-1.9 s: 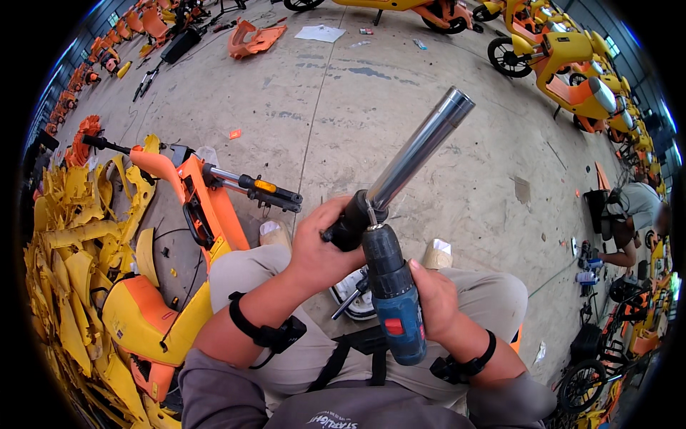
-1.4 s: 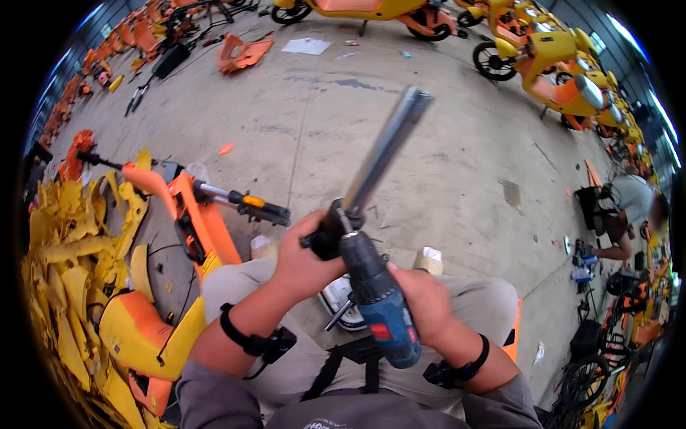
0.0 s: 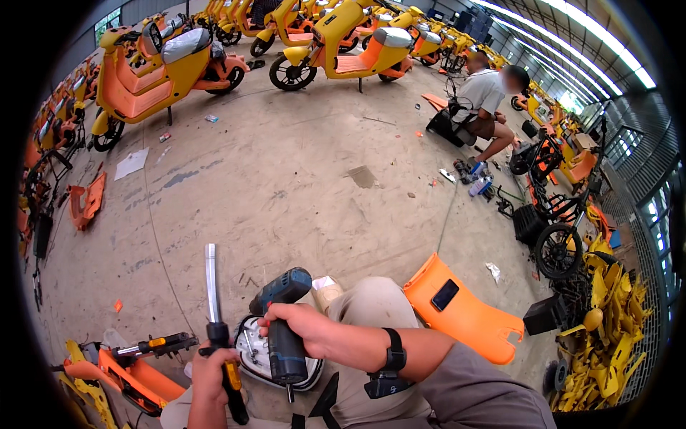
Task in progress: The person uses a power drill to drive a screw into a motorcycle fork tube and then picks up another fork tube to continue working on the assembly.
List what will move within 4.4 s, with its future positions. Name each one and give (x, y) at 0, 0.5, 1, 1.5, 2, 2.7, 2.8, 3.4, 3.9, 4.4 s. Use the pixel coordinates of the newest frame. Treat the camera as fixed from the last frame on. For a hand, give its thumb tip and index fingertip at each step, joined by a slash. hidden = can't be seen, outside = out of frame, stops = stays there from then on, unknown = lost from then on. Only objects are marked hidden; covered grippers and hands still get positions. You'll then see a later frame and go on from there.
blue and black cordless drill: (283, 316) (309, 265) (258, 270) (246, 274) (241, 278) (250, 282) (252, 281) (249, 294) stops
chrome and black fork tube with amber reflector: (219, 338) (195, 355) (199, 343) (165, 323) (207, 330) (223, 334) stops
left hand: (229, 351)/(227, 344) (184, 335)/(188, 339) (196, 331)/(197, 333) (201, 354)/(183, 327) (237, 367)/(210, 328) (246, 372)/(224, 336) (242, 374)/(229, 346) (245, 369)/(234, 353) (255, 369)/(237, 347) (256, 365)/(231, 338)
right hand: (267, 312)/(264, 319) (304, 246)/(297, 250) (245, 265)/(245, 267) (231, 276)/(233, 274) (226, 280)/(224, 287) (231, 281)/(223, 286) (232, 282)/(223, 286) (231, 300)/(227, 306) stops

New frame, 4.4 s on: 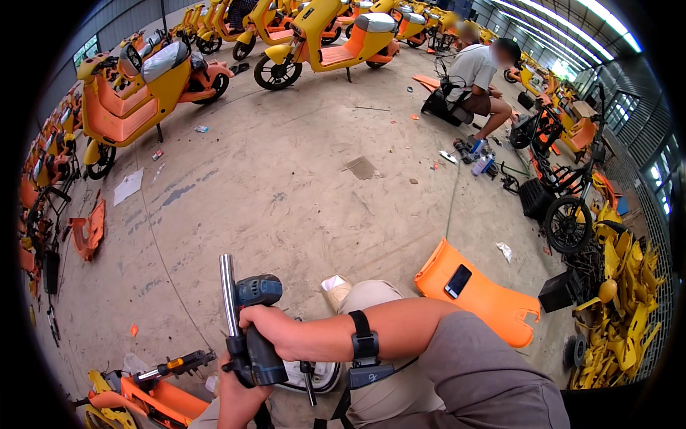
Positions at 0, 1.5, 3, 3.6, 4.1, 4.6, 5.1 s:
blue and black cordless drill: (257, 311) (264, 306) (257, 257) (271, 256) (268, 243) stops
chrome and black fork tube with amber reflector: (237, 347) (254, 346) (258, 352) (252, 355) (245, 359) (250, 359) (257, 359)
left hand: (273, 379)/(245, 355) (279, 373)/(263, 353) (277, 376)/(264, 362) (267, 376)/(254, 359) (258, 381)/(245, 362) (264, 383)/(248, 369) (272, 384)/(260, 371)
right hand: (240, 321)/(237, 326) (251, 308)/(246, 313) (254, 237)/(243, 256) (259, 244)/(251, 250) (271, 225)/(249, 239) (263, 229)/(248, 248) (261, 233)/(253, 248)

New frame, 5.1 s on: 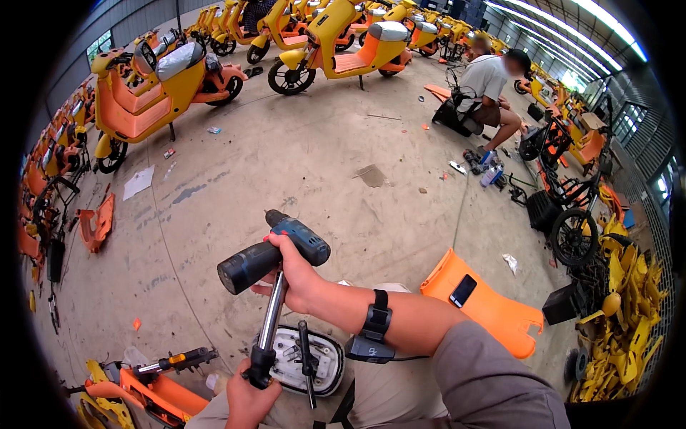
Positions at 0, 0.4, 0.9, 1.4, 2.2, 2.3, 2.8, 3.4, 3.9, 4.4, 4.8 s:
blue and black cordless drill: (279, 249) (275, 262) (272, 266) (279, 254) (289, 247) (288, 239) (305, 235) (307, 223) (322, 212) (324, 211) (317, 221)
chrome and black fork tube with amber reflector: (262, 358) (262, 358) (262, 361) (263, 356) (266, 354) (264, 350) (291, 350) (283, 340) (284, 314) (259, 306) (248, 309)
left hand: (275, 383)/(263, 370) (276, 382)/(261, 368) (274, 384)/(259, 370) (277, 379)/(257, 363) (281, 378)/(243, 348) (277, 374)/(233, 341) (302, 392)/(283, 353) (234, 402)/(271, 358) (193, 357)/(229, 336) (157, 365)/(169, 360) (164, 354)/(174, 350)
right hand: (273, 235)/(264, 249) (272, 246)/(265, 263) (270, 250)/(264, 268) (274, 239)/(267, 259) (290, 228)/(278, 249) (290, 220)/(278, 238) (311, 216)/(299, 234) (314, 209)/(294, 224) (326, 202)/(305, 207) (326, 207)/(308, 209) (319, 213)/(299, 220)

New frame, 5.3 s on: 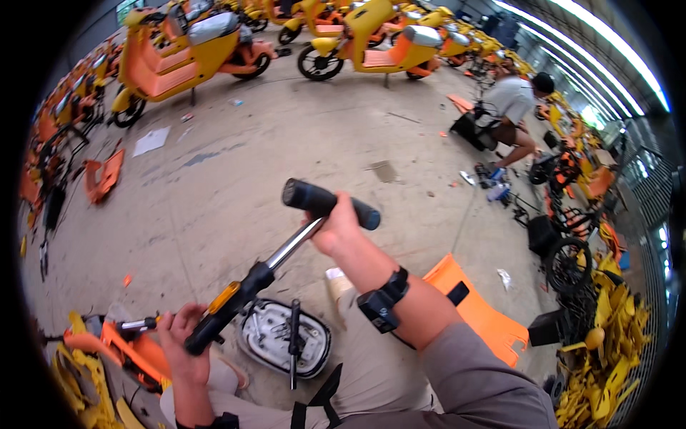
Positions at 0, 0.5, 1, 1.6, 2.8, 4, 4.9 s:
blue and black cordless drill: (332, 204) (324, 216) (323, 215) (321, 217) stops
left hand: (167, 311)/(194, 305) (174, 308)/(183, 308) (177, 308)/(184, 310) (174, 308)/(182, 308) (165, 307)/(174, 306) (167, 307)/(173, 310) (166, 310)/(171, 315)
right hand: (337, 191)/(320, 197) (327, 201)/(316, 210) (326, 200)/(315, 211) (324, 202)/(314, 213) (321, 203)/(309, 215) stops

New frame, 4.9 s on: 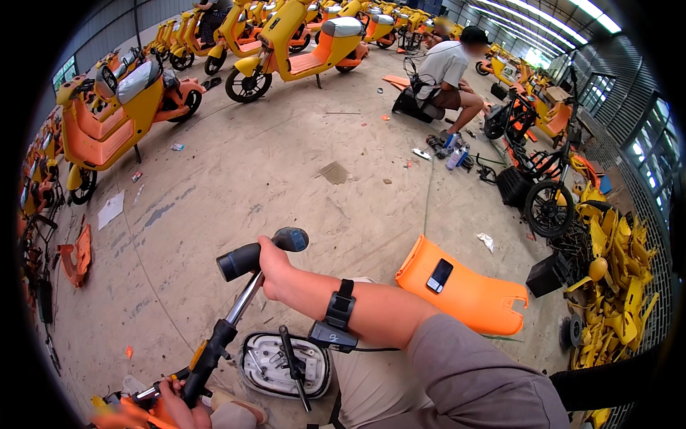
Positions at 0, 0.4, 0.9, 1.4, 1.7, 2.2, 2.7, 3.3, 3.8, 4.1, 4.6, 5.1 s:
blue and black cordless drill: (264, 251) (264, 252) (263, 252) (267, 249) (284, 229) (286, 227) (260, 244) (248, 258) (252, 260) (252, 263) (243, 277) (232, 306)
chrome and black fork tube with amber reflector: (222, 334) (222, 334) (222, 334) (224, 333) (250, 326) (268, 325) (256, 353) (272, 366) (271, 365) (269, 368) (259, 368) (244, 367)
left hand: (163, 377)/(168, 380) (163, 378)/(168, 383) (162, 378)/(169, 383) (160, 376)/(171, 381) (229, 383)/(240, 376) (273, 401)/(271, 385) (268, 378)/(273, 375) (273, 375)/(275, 376) (270, 360)/(264, 357) (266, 361)/(263, 359) (254, 362)/(253, 362) (223, 362)/(241, 363)
right hand: (262, 235)/(254, 253) (259, 237)/(253, 254) (259, 238)/(255, 254) (263, 233)/(258, 247) (282, 213)/(272, 227) (280, 212)/(276, 227) (249, 235)/(250, 245) (237, 247)/(240, 260) (241, 250)/(245, 263) (239, 254)/(243, 265) (230, 273)/(234, 283) (224, 336)/(210, 319)

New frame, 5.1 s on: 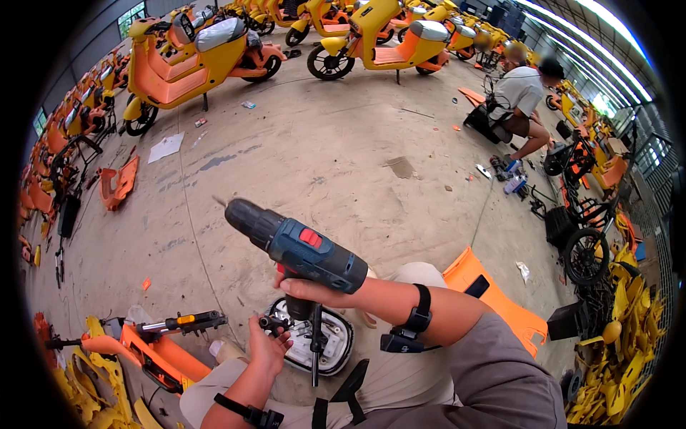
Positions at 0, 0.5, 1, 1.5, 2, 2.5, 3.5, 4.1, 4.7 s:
blue and black cordless drill: (301, 255) (307, 320) (302, 331) (299, 322) (310, 303) (308, 308) (315, 327) (317, 322) (323, 323)
chrome and black fork tube with amber reflector: (272, 325) (278, 325) (286, 340) (286, 332) (285, 325) (302, 335) hidden hidden hidden
left hand: (253, 315)/(269, 320) (259, 318)/(279, 324) (273, 324)/(290, 329) (266, 317)/(290, 317) (264, 315)/(282, 312) (279, 314)/(292, 314) (327, 338)/(312, 325) (319, 336)/(310, 323) (327, 339)/(315, 326)
right hand: (284, 282)/(272, 263) (290, 326)/(289, 324) (294, 341)/(296, 339) (294, 337)/(287, 331) (307, 323)/(297, 314) (297, 327)/(298, 325) (306, 341)/(310, 340) (305, 340)/(306, 336) (310, 341)/(315, 338)

